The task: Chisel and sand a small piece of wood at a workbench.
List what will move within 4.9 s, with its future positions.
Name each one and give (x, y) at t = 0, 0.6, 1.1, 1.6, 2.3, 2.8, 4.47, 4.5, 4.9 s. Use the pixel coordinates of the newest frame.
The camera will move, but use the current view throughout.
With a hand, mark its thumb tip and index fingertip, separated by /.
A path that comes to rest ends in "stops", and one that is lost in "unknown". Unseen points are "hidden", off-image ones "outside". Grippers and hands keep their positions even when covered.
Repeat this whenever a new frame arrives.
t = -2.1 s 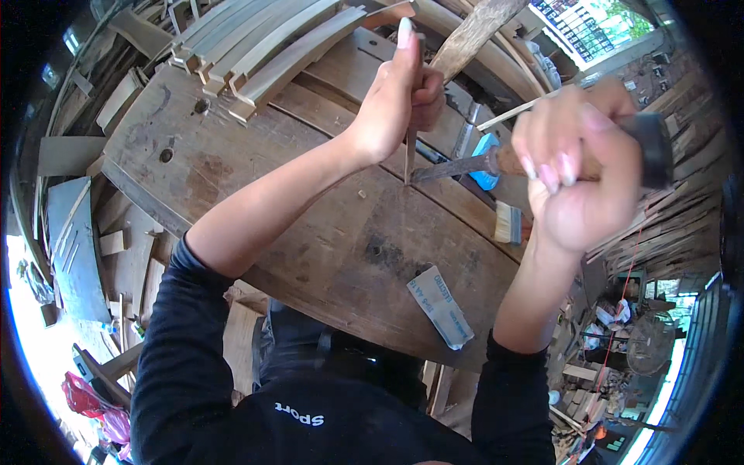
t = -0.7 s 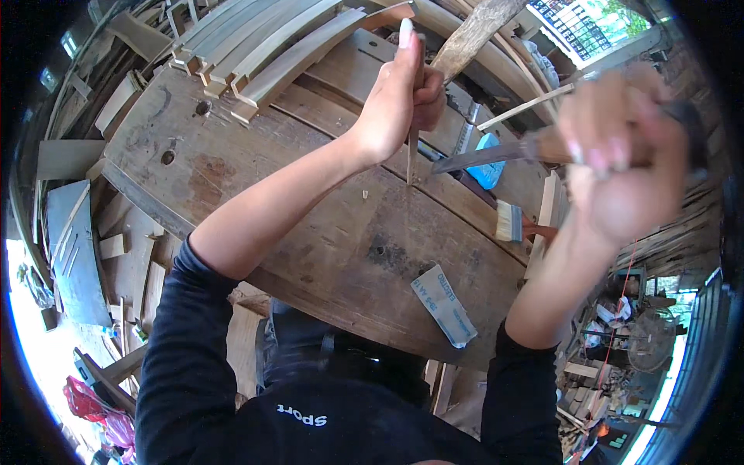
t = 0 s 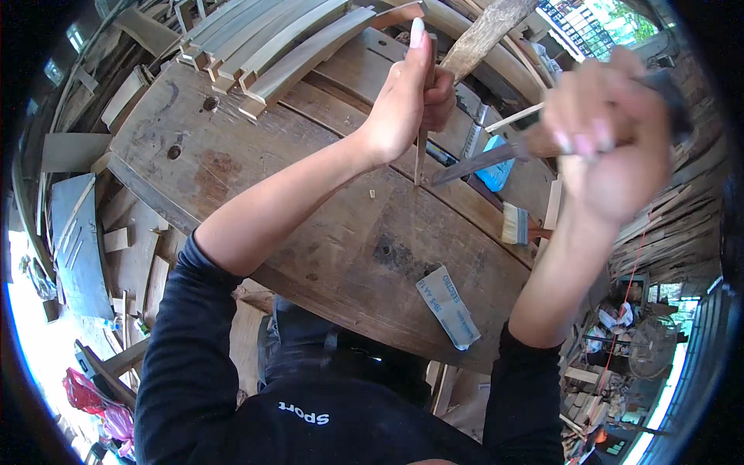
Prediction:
wooden-handled chisel: (532, 143) (481, 138) (515, 137) (534, 133) (525, 143) (514, 138) (569, 163) (561, 154) (531, 137)
thin wooden stick: (423, 115) (422, 114) (428, 113) (434, 115) (433, 115) (421, 118) (524, 148) (527, 143) (518, 153)
right hand: (623, 84)/(621, 120) (533, 53)/(542, 90) (567, 53)/(579, 93) (608, 58)/(618, 104) (584, 82)/(587, 117) (555, 44)/(560, 90) (507, 134)/(509, 119) (509, 138)/(510, 119) (544, 123)/(592, 94)

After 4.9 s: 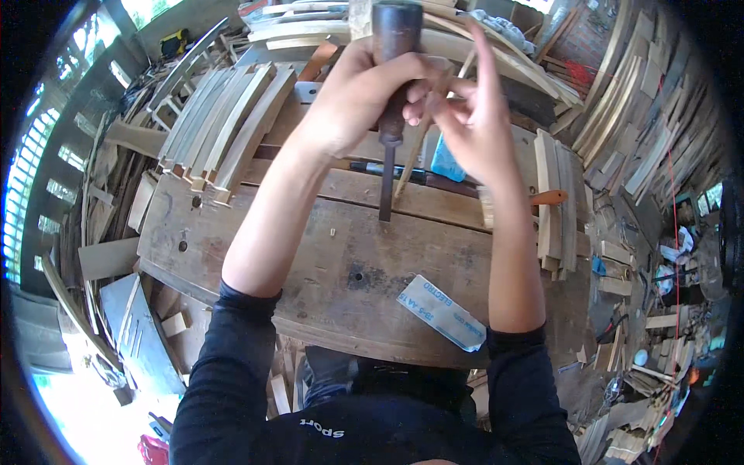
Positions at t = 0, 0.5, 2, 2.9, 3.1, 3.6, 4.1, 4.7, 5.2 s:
wooden-handled chisel: (392, 128) (369, 123) (395, 137) (403, 129) (409, 128) (385, 118) (384, 110) (462, 164) (430, 150)
thin wooden stick: (418, 142) (452, 139) (453, 142) (458, 140) (456, 125) (464, 128) (471, 133) stops
left hand: (432, 61)/(445, 75) (373, 21)/(374, 59) (404, 63)/(389, 89) (422, 64)/(397, 93) (399, 60)/(381, 91) (307, 30)/(328, 65) (320, 24)/(339, 55) (442, 118)/(426, 131) (349, 57)/(381, 104)
right hand: (433, 96)/(464, 33) (438, 78)/(424, 62) (493, 69)/(465, 105) (492, 73)/(469, 107) (475, 71)/(456, 101) (483, 70)/(462, 103) (483, 70)/(461, 104) (483, 71)/(438, 91) (483, 67)/(452, 90)

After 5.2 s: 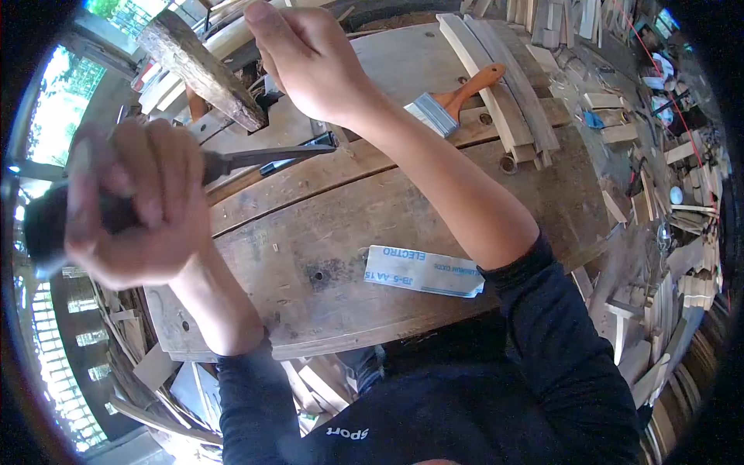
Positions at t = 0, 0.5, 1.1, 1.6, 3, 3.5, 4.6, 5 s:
wooden-handled chisel: (212, 166) (270, 148) (241, 163) (229, 167) (243, 116) (243, 140) (223, 257) (255, 271)
thin wooden stick: (308, 81) (312, 85) (312, 75) (315, 82) (311, 84) (324, 79) (313, 78) (281, 68)
left hand: (65, 210)/(119, 193) (177, 114)/(224, 133) (134, 169)/(180, 168) (93, 176)/(143, 187) (144, 53)/(185, 82) (129, 108)/(170, 127) (165, 273)/(184, 271) (219, 298)/(245, 279)
right hand: (250, 11)/(261, 52) (250, 10)/(269, 55) (263, 5)/(273, 45) outside/(299, 50) (254, 10)/(283, 55) outside/(291, 31) (277, 6)/(296, 32) outside/(285, 24)

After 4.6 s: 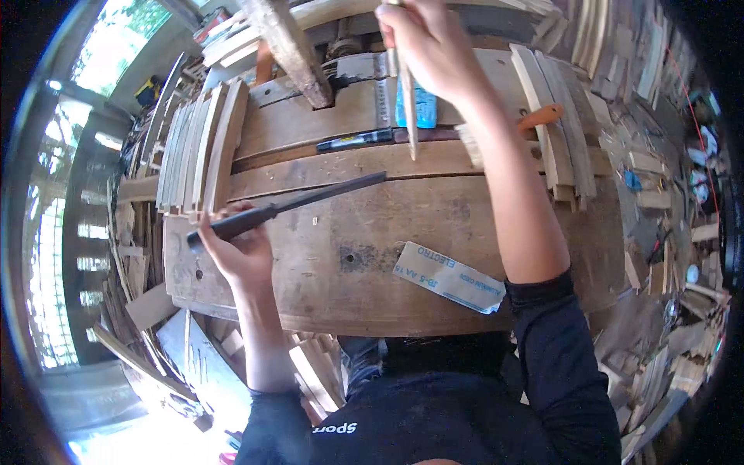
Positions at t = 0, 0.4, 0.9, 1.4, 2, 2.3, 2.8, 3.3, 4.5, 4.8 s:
wooden-handled chisel: (263, 215) (289, 237) (278, 222) (278, 222) (291, 218) (292, 217) (285, 223) (293, 234) (301, 99) (278, 115)
thin wooden stick: (405, 76) (376, 58) (289, 113) (218, 91) (226, 84) (240, 74) (228, 90) (245, 136) (242, 161) (240, 159)
left hand: (203, 213)/(222, 217) (248, 252)/(278, 242) (297, 149)/(274, 119) (235, 82)/(240, 83) (236, 72)/(235, 88) (245, 64)/(244, 80) (232, 76)/(242, 81) (247, 131)/(260, 119) (255, 136)/(265, 177) (253, 136)/(261, 176)
right hand: (389, 3)/(399, 31) outside/(389, 20) (298, 102)/(298, 102) (280, 125)/(283, 106) (286, 261)/(289, 249) (291, 253)/(281, 238) (302, 236)/(275, 220) (308, 242)/(293, 222) (258, 46)/(279, 80) (232, 69)/(270, 106)

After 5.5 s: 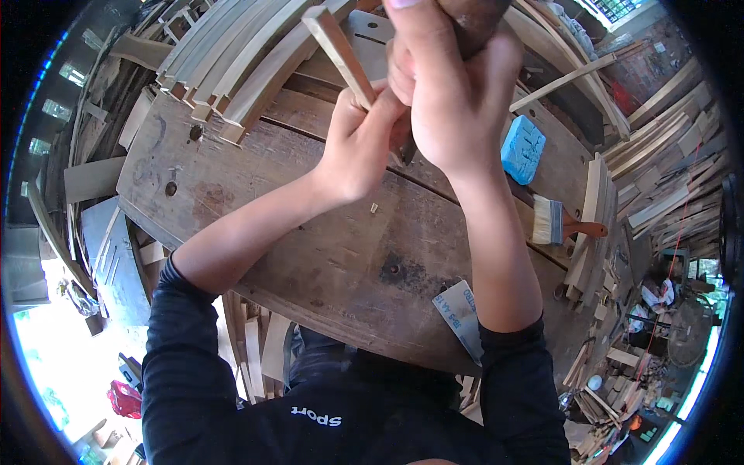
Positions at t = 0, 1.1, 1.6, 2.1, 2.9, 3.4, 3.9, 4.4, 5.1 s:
wooden-handled chisel: (432, 84) (429, 97) (448, 87) (463, 78) (472, 81) (571, 97) (486, 77) (474, 71) (509, 84)
thin wooden stick: (362, 91) (351, 94) (340, 90) (334, 98) (306, 103) (318, 111) (315, 111) (316, 115) (295, 109)
left hand: (400, 78)/(419, 113) (368, 74)/(389, 103) (361, 67)/(364, 112) (367, 76)/(350, 126) (178, 40)/(281, 80) (233, 41)/(291, 105) (212, 43)/(284, 100) (213, 44)/(289, 106) (232, 29)/(296, 96)
right hand: outside/(416, 37) outside/(418, 70) outside/(422, 60) outside/(480, 43) (463, 14)/(465, 73) (648, 43)/(626, 83) outside/(530, 52) outside/(493, 41) (640, 40)/(540, 49)

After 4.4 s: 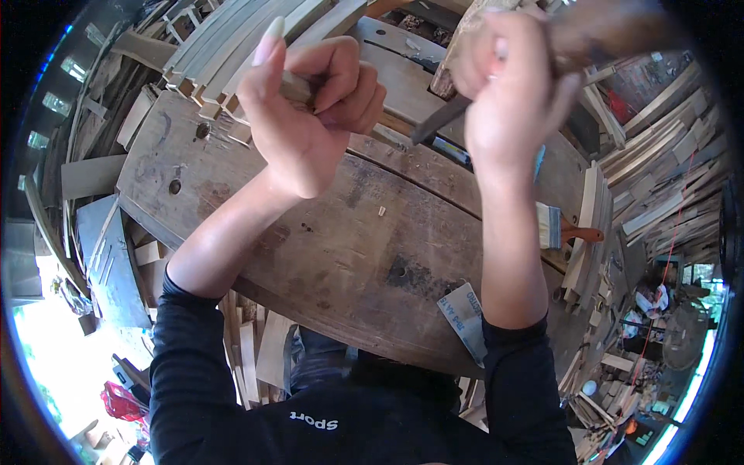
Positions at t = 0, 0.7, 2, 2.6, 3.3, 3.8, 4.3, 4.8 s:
wooden-handled chisel: (494, 81) (530, 96) (531, 66) (483, 66) (477, 65) (518, 72) (542, 49) (496, 49)
thin wooden stick: (343, 114) (322, 107) (393, 59) (375, 71) (372, 79) (387, 81) (375, 74) (368, 67)
left hand: (247, 34)/(313, 105) (266, 21)/(320, 95) outside/(404, 26) outside/(359, 23) outside/(350, 26) outside/(362, 34) outside/(361, 34) outside/(362, 33)
right hand: (507, 5)/(513, 54) (645, 60)/(561, 67) (557, 2)/(548, 50) outside/(494, 42) outside unknown

